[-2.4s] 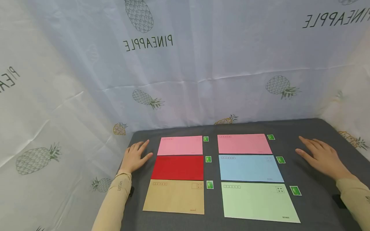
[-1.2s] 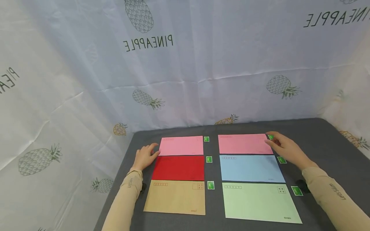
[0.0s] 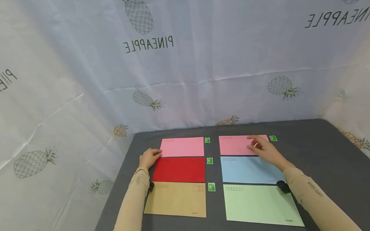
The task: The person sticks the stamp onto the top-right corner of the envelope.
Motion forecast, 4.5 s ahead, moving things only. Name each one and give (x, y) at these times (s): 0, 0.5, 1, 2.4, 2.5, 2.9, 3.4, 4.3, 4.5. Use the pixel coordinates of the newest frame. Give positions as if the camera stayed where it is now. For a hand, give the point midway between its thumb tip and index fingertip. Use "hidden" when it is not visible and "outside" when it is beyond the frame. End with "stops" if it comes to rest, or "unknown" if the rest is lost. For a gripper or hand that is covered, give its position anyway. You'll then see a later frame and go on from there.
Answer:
right hand: (249, 144) (237, 142) (227, 140) (212, 137) (211, 137) (209, 139) stops

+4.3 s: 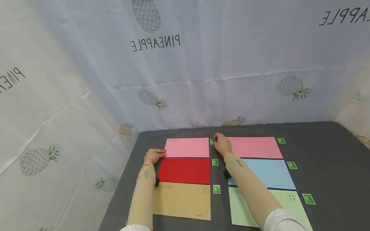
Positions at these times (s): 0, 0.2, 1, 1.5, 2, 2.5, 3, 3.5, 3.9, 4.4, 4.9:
green postage stamp: (212, 142) (212, 142) (203, 141) (202, 141) stops
right hand: (215, 141) (215, 142) (204, 142) (205, 142) (204, 142) (205, 141) stops

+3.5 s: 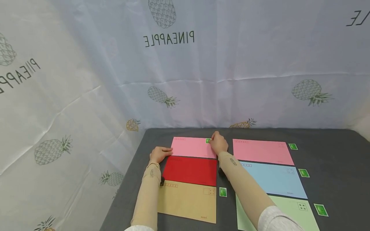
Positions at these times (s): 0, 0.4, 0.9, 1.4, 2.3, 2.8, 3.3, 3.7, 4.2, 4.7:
left hand: (172, 151) (171, 151) (171, 151) (171, 151) (181, 146) (199, 142) (217, 145) (230, 148) (237, 150) (239, 150)
right hand: (212, 141) (212, 141) (213, 140) (214, 139) (219, 135) (235, 134) (253, 136) (267, 139) (288, 142) (301, 144)

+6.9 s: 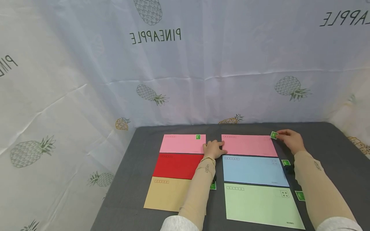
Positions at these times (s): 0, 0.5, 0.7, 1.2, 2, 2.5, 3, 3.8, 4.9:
green postage stamp: (274, 135) (266, 135) (263, 135) stops
right hand: (281, 134) (271, 133) (269, 133) (269, 135) (271, 134) (265, 139) (266, 138) (274, 133) (271, 130)

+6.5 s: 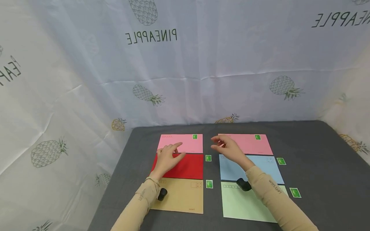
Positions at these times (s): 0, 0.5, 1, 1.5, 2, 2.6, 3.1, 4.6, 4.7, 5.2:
left hand: (183, 149) (172, 155) (163, 160) (159, 163) (156, 164) stops
right hand: (212, 145) (208, 150) (208, 153) (208, 156) (209, 156) (210, 158) (210, 159) (212, 157) (210, 157) (203, 156)

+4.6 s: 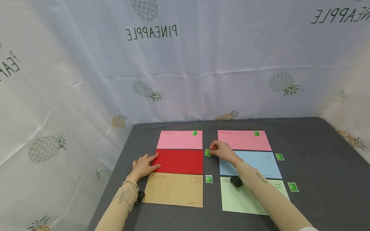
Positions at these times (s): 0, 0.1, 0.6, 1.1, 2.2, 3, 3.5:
green postage stamp: (208, 153) (207, 152) (201, 153) (194, 153) stops
right hand: (211, 153) (210, 153) (203, 152) (196, 152) stops

